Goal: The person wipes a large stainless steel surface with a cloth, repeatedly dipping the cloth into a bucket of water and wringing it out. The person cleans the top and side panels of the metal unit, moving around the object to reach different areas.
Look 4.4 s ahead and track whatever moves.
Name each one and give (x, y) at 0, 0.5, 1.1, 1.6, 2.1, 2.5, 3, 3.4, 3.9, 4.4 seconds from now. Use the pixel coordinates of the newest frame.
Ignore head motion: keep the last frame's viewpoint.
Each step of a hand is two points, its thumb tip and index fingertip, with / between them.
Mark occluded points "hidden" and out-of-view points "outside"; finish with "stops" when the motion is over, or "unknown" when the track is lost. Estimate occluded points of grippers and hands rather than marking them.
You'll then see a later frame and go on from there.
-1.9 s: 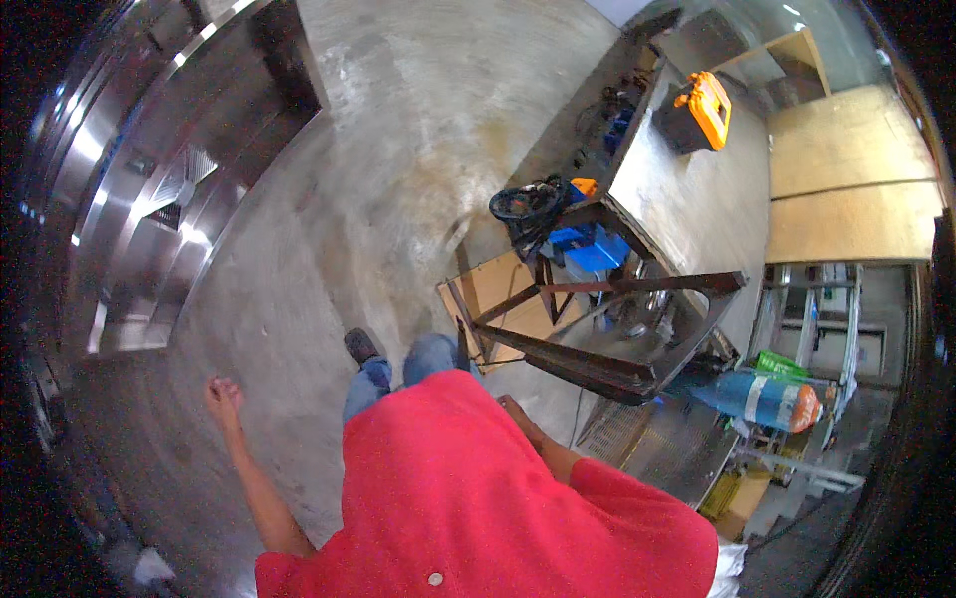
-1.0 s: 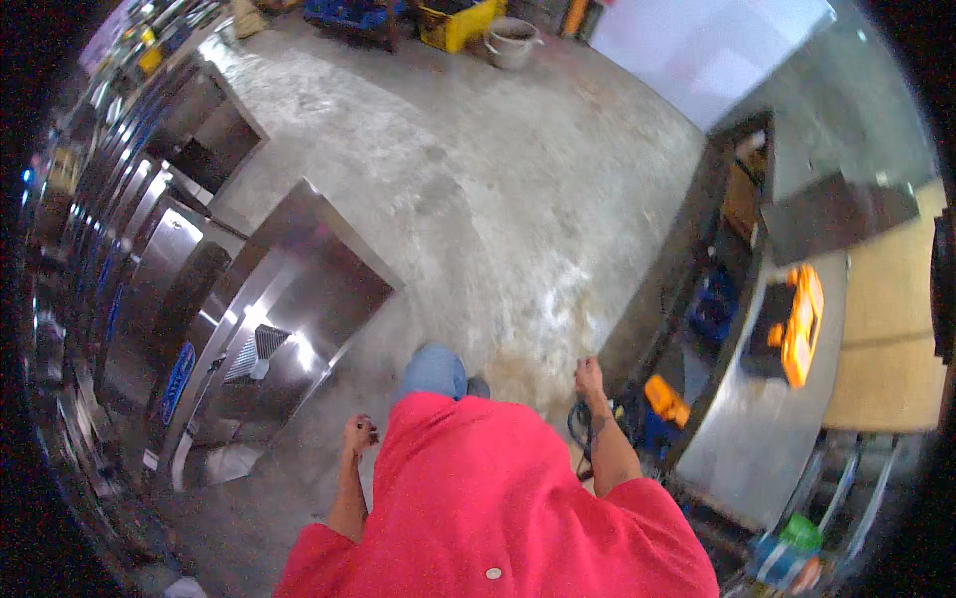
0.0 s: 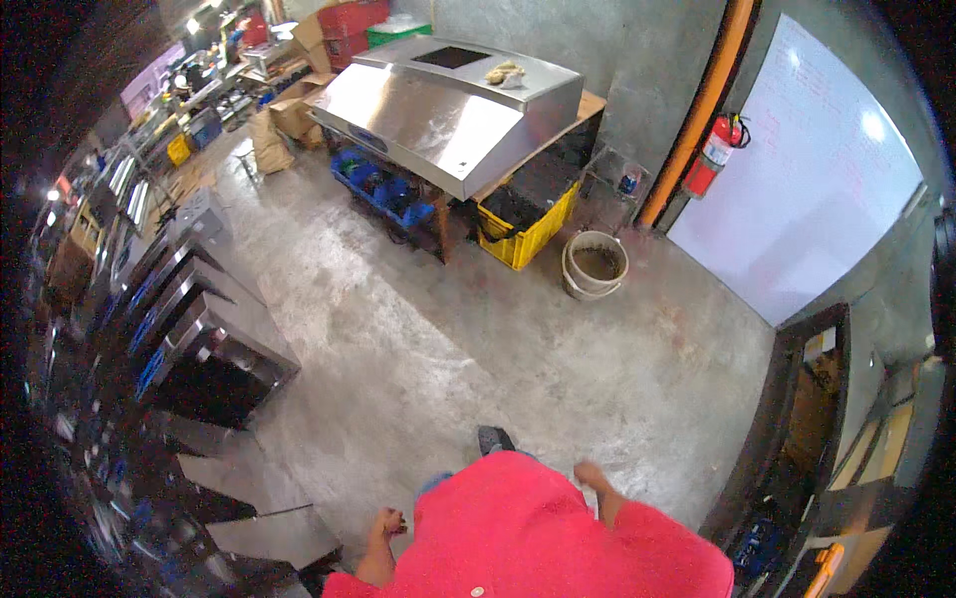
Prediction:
grey cleaning cloth: (514, 81) (514, 81) (514, 81) (514, 81) (509, 69) (471, 120) (420, 143) (422, 146) (467, 172) (456, 171)
left hand: (399, 506)/(399, 507) (332, 324)/(329, 332) (499, 89)/(506, 83) (526, 109)/(535, 103) (508, 64)/(512, 58) (471, 97)/(471, 96) (388, 133)/(393, 135) (404, 135)/(399, 131) (455, 171)/(449, 172) (451, 211)/(450, 213)
right hand: (565, 475)/(569, 476) (486, 246)/(488, 252) (466, 307)/(467, 313) (367, 327)/(361, 331) (503, 207)/(506, 213) (489, 109)/(490, 114) (436, 119)/(437, 125) (428, 120)/(420, 133) (467, 163)/(463, 166) (457, 176)/(455, 170)

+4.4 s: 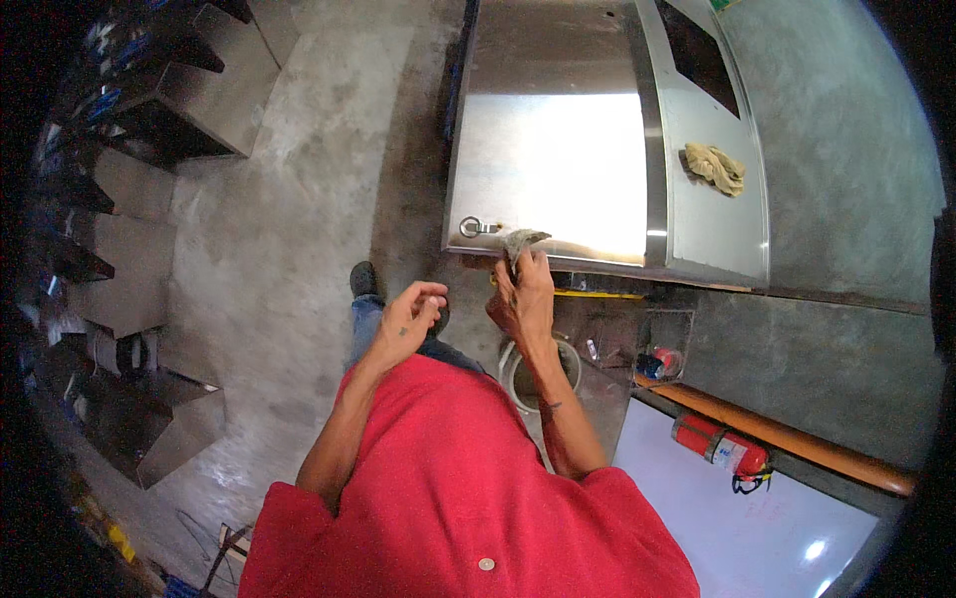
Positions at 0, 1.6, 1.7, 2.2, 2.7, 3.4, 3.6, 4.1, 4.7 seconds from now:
grey cleaning cloth: (521, 245) (541, 231) (514, 228) (499, 216) (536, 272) (459, 225) (457, 210) (429, 268) (332, 191)
left hand: (436, 299)/(442, 289) (468, 237)/(468, 215) (471, 234)/(469, 212) (470, 231)/(470, 209) (479, 229)/(484, 206) (386, 255)/(400, 234) (379, 254)/(388, 232) (369, 270)/(375, 248) (319, 190)/(331, 183)
right hand: (505, 262)/(516, 249) (515, 262)/(529, 237) (506, 262)/(513, 235) (500, 249)/(505, 226) (522, 295)/(535, 274) (466, 255)/(471, 233) (467, 247)/(471, 228) (442, 299)/(441, 277) (339, 184)/(339, 180)

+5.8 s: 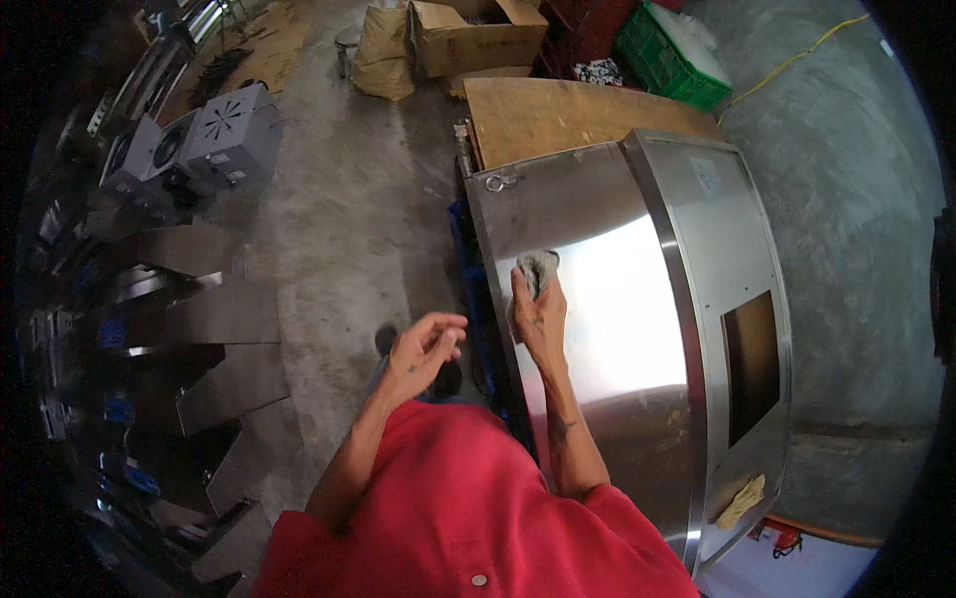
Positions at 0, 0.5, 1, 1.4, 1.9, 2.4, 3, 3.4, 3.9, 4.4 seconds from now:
grey cleaning cloth: (536, 271) (522, 203) (523, 205) (514, 204) (533, 244) (489, 214) (493, 207) (439, 220) (523, 183) (628, 164)
left hand: (452, 331)/(461, 323) (495, 209)/(498, 184) (494, 203)/(496, 185) (490, 204)/(491, 184) (494, 203)/(494, 185) (432, 176)/(450, 160) (413, 203)/(432, 186) (426, 211)/(453, 195) (501, 158)/(503, 157) (584, 171)/(590, 177)
right hand: (519, 275)/(525, 268) (522, 219)/(524, 203) (515, 219)/(522, 201) (511, 220)/(516, 200) (517, 260)/(533, 239) (485, 237)/(490, 211) (493, 226)/(494, 202) (447, 220)/(451, 215) (545, 200)/(533, 199) (630, 161)/(639, 159)

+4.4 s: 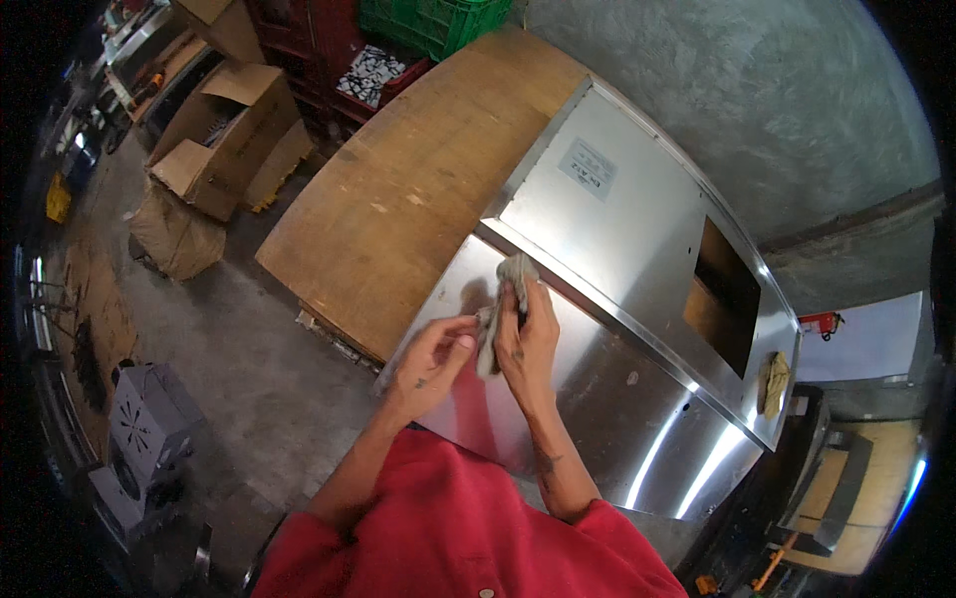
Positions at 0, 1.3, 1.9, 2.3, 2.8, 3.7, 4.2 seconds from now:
grey cleaning cloth: (508, 295) (508, 221) (534, 213) (510, 225) (510, 220) (523, 207) (533, 179)
left hand: (469, 342)/(474, 326) (385, 295)/(392, 285) (389, 282)/(396, 277) (374, 315)/(381, 308) (402, 303)/(407, 295) (371, 305)/(381, 288) (382, 297)/(389, 284)
right hand: (508, 291)/(514, 272) (504, 256)/(509, 221) (541, 232)/(541, 198) (525, 246)/(510, 224) (528, 239)/(503, 218) (534, 223)/(518, 199) (543, 198)/(534, 175)

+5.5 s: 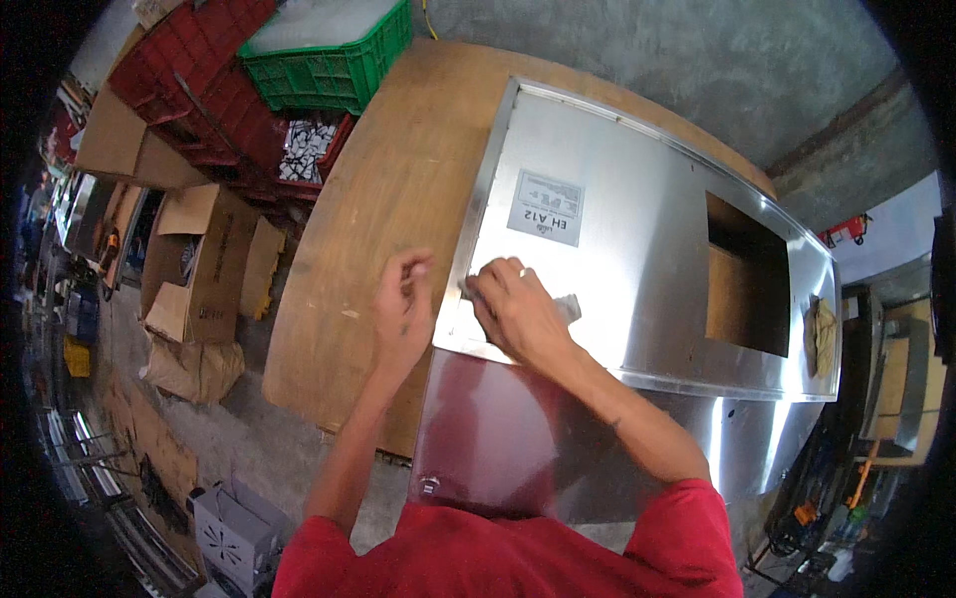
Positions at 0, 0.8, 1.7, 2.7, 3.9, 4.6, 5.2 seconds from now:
grey cleaning cloth: (475, 290) (492, 247) (535, 120) (526, 119) (537, 98) (543, 95) (626, 100)
left hand: (422, 267)/(424, 256) (456, 204)/(457, 199) (469, 200)/(469, 192) (466, 219)/(463, 205) (465, 217)/(464, 202) (473, 220)/(472, 204) (471, 211)/(466, 195)
right hand: (480, 302)/(475, 285) (496, 257)/(489, 229) (535, 100)/(540, 86) (531, 87)/(539, 80) (527, 80)/(535, 74) (531, 75)/(533, 64) (624, 69)/(630, 68)

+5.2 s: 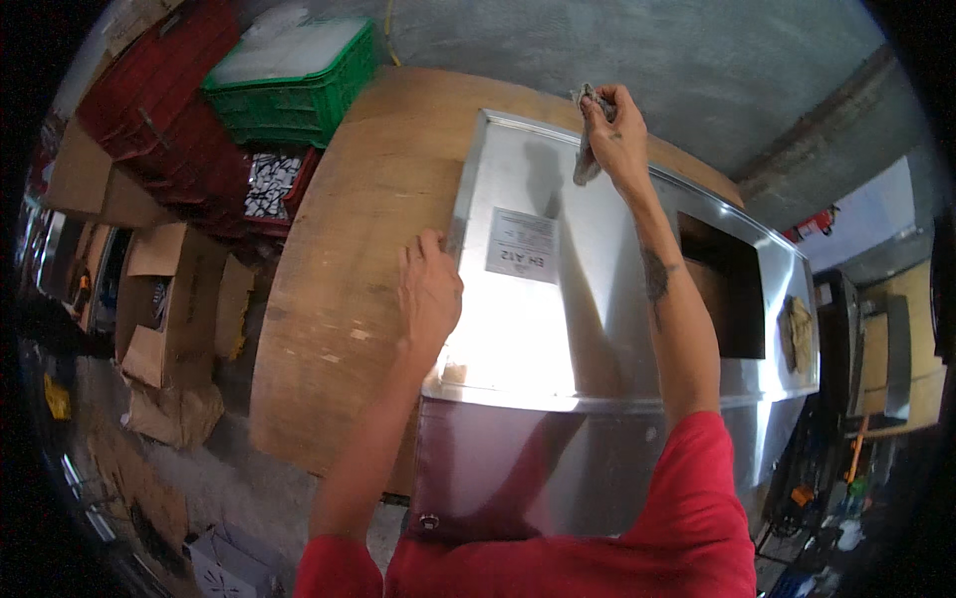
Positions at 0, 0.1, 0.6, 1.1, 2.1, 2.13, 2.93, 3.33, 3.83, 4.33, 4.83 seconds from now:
grey cleaning cloth: (589, 132) (638, 177) (665, 533) (698, 574) (804, 407) (804, 403) (790, 382) (788, 387) (808, 359) (787, 385) (786, 381)
left hand: (442, 256)/(436, 240) (446, 255)/(441, 239) (604, 397)/(598, 373) (699, 571)/(697, 563) (773, 468)/(769, 465) (772, 468)/(768, 465) (775, 467)/(770, 463) (779, 452)/(772, 448) (783, 427)/(777, 422) (786, 415)/(780, 411) (777, 420)/(770, 417)
right hand: (587, 101)/(591, 99) (641, 144)/(643, 136) (667, 531)/(675, 516) (710, 574)/(710, 566) (804, 412)/(803, 407) (802, 409)/(802, 404) (788, 392)/(789, 387) (785, 396)/(788, 390) (809, 366)/(806, 360) (792, 389)/(791, 384) (791, 383)/(789, 380)

